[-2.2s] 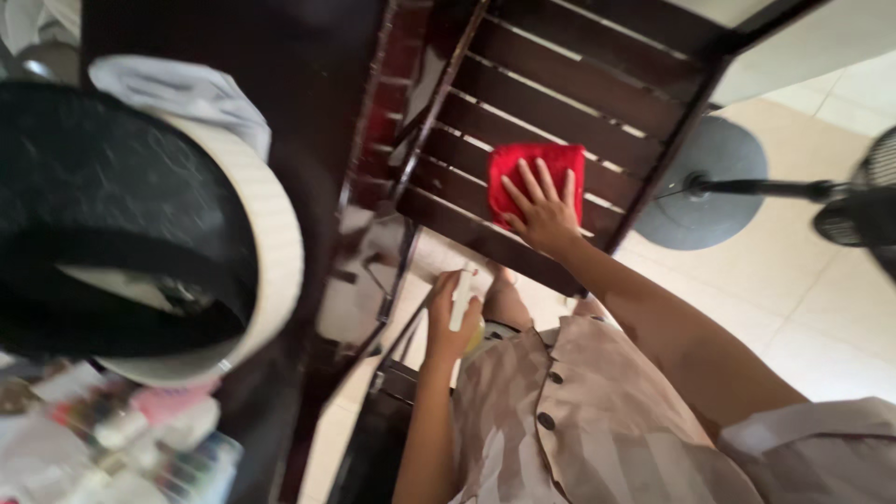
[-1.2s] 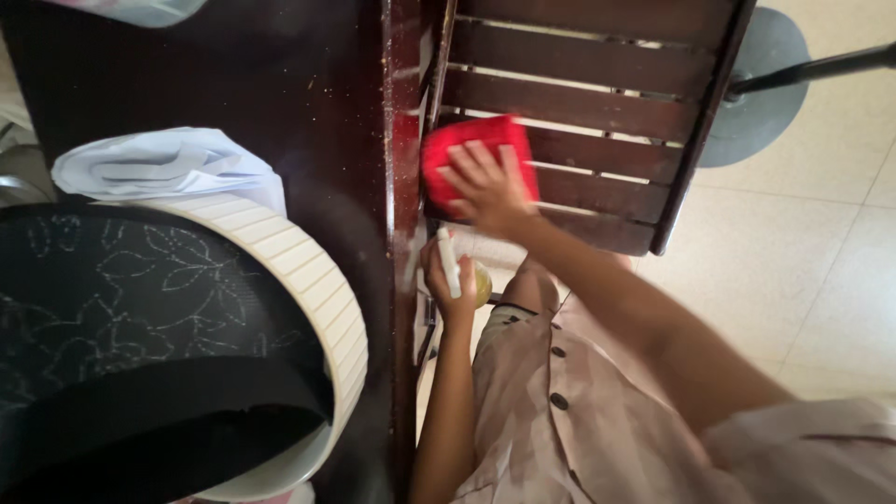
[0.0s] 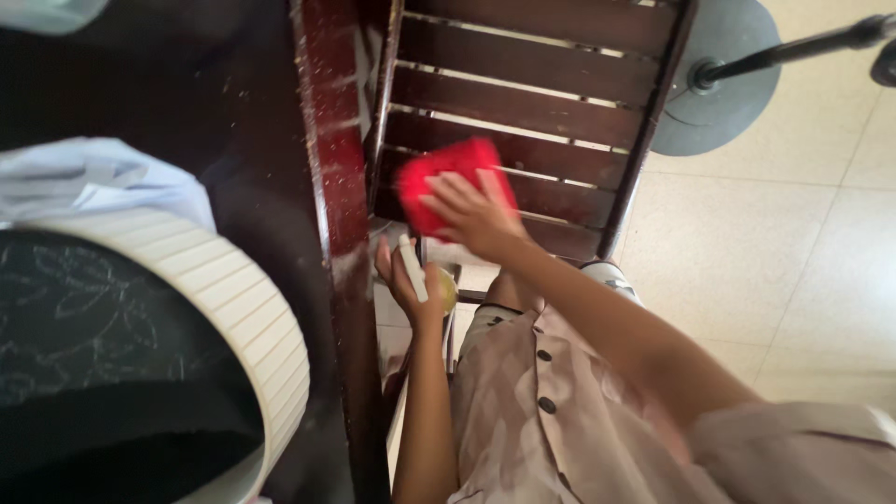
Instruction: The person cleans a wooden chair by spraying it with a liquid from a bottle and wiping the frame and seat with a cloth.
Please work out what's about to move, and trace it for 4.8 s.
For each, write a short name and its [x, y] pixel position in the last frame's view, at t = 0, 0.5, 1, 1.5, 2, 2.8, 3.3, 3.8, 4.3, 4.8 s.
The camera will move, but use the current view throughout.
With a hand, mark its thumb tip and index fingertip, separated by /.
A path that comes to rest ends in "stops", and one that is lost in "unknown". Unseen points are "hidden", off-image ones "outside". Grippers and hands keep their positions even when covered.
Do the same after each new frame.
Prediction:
red cloth: [455, 188] [680, 113] [475, 105] [657, 81] [598, 26] [640, 170] [697, 111] outside outside [697, 34]
yellow spray bottle with white trigger: [427, 281] [422, 250] [446, 259] [501, 236] [498, 220] [547, 252] [521, 185] [499, 178] stops
left hand: [423, 263]/[403, 241] [424, 233]/[416, 206] [455, 243]/[450, 217] [506, 217]/[505, 182] [503, 203]/[505, 163] [592, 251]/[595, 225] [535, 179]/[528, 135] [504, 202]/[483, 145] [425, 47]/[403, 42] [427, 49]/[431, 71]
right hand: [441, 237]/[427, 194] [622, 142]/[661, 99] [450, 137]/[455, 89] [589, 105]/[624, 60] [556, 71]/[569, 11] [704, 169]/[657, 139] [664, 160]/[673, 147] outside [581, 20]/outside [637, 57]/outside

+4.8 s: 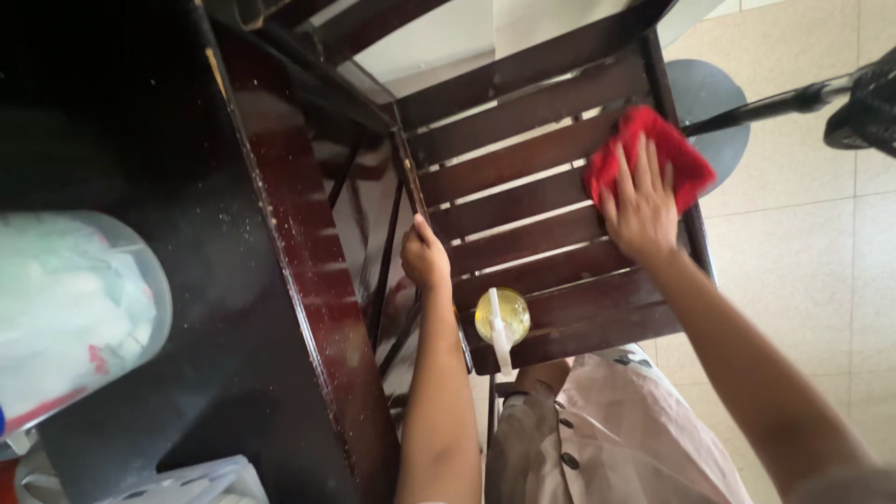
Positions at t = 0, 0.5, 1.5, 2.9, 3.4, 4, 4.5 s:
red cloth: [648, 165] [609, 71] [581, 72] [458, 171] [589, 51] [673, 210] [657, 115]
right hand: [601, 189]/[619, 140] [567, 90]/[609, 39] [528, 90]/[544, 37] [433, 208]/[425, 174] [557, 74]/[567, 38] [633, 223]/[661, 183] [650, 132]/[674, 111]

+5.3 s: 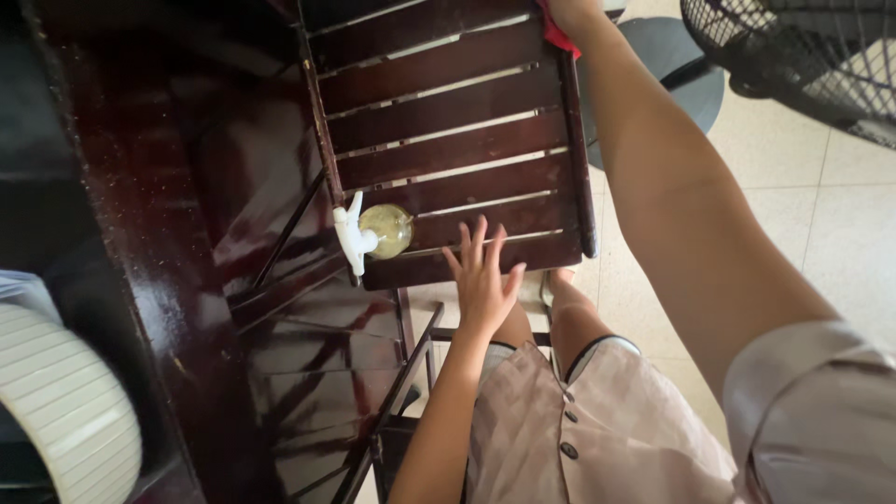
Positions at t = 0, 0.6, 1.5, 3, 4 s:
red cloth: [559, 28] [582, 234] [441, 160] [369, 123] [373, 130]
yellow spray bottle with white trigger: [375, 232] [375, 232] [379, 232] [378, 309] [358, 333]
left hand: [513, 268]/[503, 239] [537, 251]/[498, 210] [396, 226]/[331, 224] [376, 303]/[369, 290] [359, 318]/[354, 312]
right hand: outside/[543, 9] [571, 260]/[592, 221] [433, 185]/[411, 147] [353, 182]/[359, 161] [355, 161]/[347, 122]

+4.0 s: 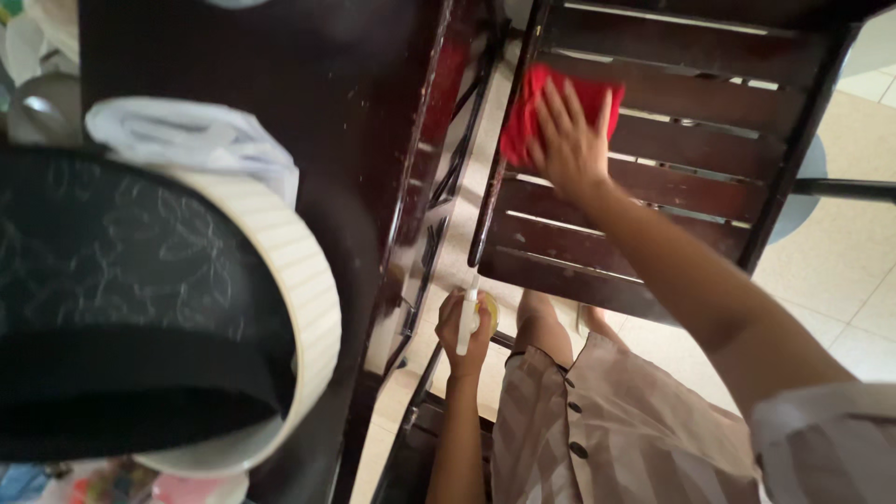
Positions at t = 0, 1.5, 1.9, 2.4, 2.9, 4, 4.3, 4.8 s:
red cloth: [560, 120] [778, 29] [777, 196] [723, 235] [696, 284] [787, 170] [781, 172] [691, 271]
yellow spray bottle with white trigger: [475, 316] [495, 242] [548, 254] [571, 338] [624, 348] [541, 342] [546, 354] [550, 463]
dark wooden slatted chair: [655, 154] [655, 154] [655, 154] [655, 154] [655, 154] [606, 199] [598, 219] [540, 298]
left hand: [480, 302]/[477, 294] [512, 236]/[507, 226] [569, 254]/[553, 252] [586, 332]/[572, 324] [644, 347]/[628, 339] [551, 328]/[533, 315] [551, 349]/[541, 340] [553, 450]/[547, 441]
right hand: [526, 142]/[535, 99] [716, 51]/[757, 42] [718, 207]/[770, 181] [710, 228]/[705, 225] [680, 281]/[689, 273] [772, 137]/[779, 132] [756, 149]/[757, 153] [673, 246]/[694, 238]

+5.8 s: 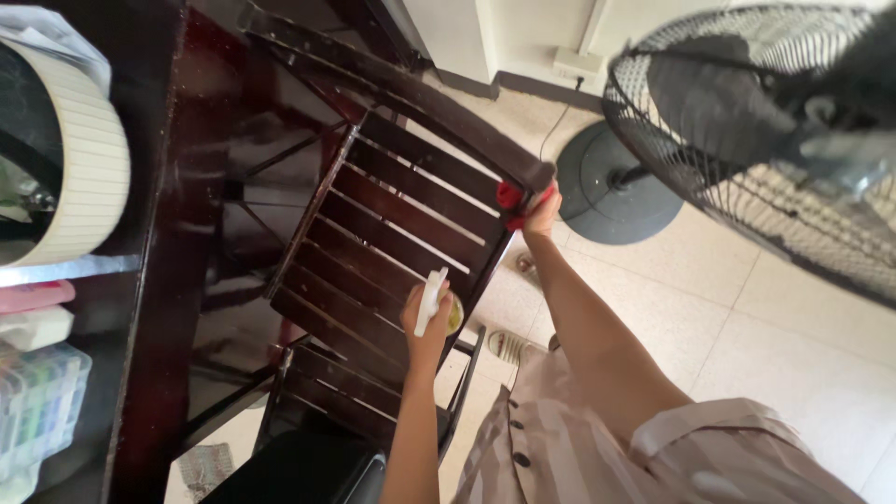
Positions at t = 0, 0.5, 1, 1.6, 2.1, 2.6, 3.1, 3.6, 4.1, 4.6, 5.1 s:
red cloth: [524, 202] [538, 162] [529, 177] [521, 134] [562, 223] [557, 272] [609, 134] [389, 47] [314, 36] [561, 119] [567, 131]
yellow spray bottle with white trigger: [440, 308] [446, 311] [451, 311] [449, 312] [444, 372] [460, 415] [430, 445] [377, 352] [363, 274] [386, 253] [402, 240]
left hand: [449, 298]/[446, 286] [455, 300]/[449, 287] [464, 292]/[449, 270] [462, 287]/[446, 264] [476, 321]/[459, 289] [494, 382]/[505, 354] [451, 398]/[449, 369] [398, 318]/[388, 292] [386, 245]/[365, 222] [414, 224]/[403, 195] [422, 209]/[412, 179]
right hand: [551, 180]/[546, 165] [531, 193]/[550, 163] [508, 195]/[520, 169] [503, 166]/[518, 133] [582, 221]/[565, 207] [607, 256]/[551, 236] [596, 148]/[587, 106] [374, 45]/[371, 9] [277, 50]/[300, 55] [557, 160]/[575, 137] [548, 156]/[561, 140]

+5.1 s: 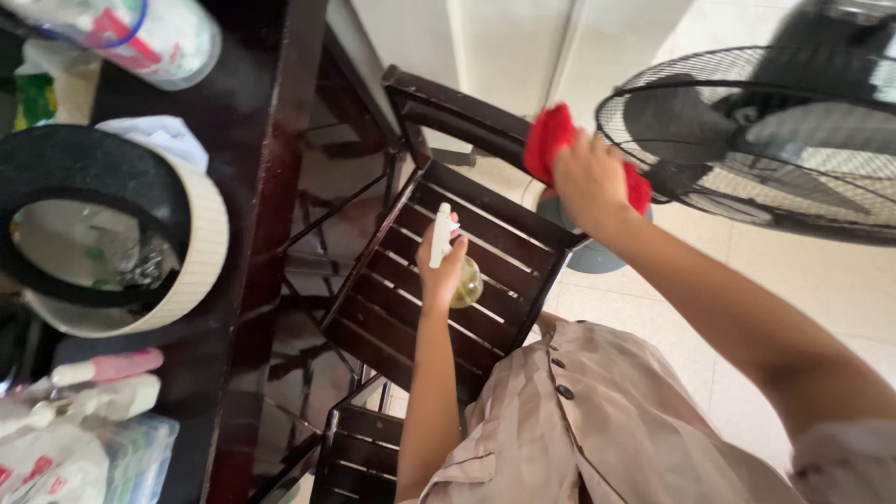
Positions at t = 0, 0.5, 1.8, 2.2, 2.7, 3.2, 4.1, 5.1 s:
red cloth: [577, 157] [427, 92] [573, 202] [458, 128] [578, 192] [474, 141] [446, 137] [449, 121]
yellow spray bottle with white trigger: [456, 265] [432, 299] [465, 280] stops
left hand: [463, 240]/[451, 217] [437, 275]/[421, 255] [473, 289]/[450, 264] [426, 301]/[402, 277] [451, 233]/[443, 214] [431, 247]/[424, 233] [420, 239]/[414, 227] [415, 266]/[411, 257]
right hand: [565, 178]/[573, 165] [398, 106]/[409, 100] [552, 223]/[563, 172] [450, 115]/[452, 99] [539, 216]/[567, 163] [456, 135]/[460, 113] [423, 95]/[427, 97] [446, 118]/[447, 100]

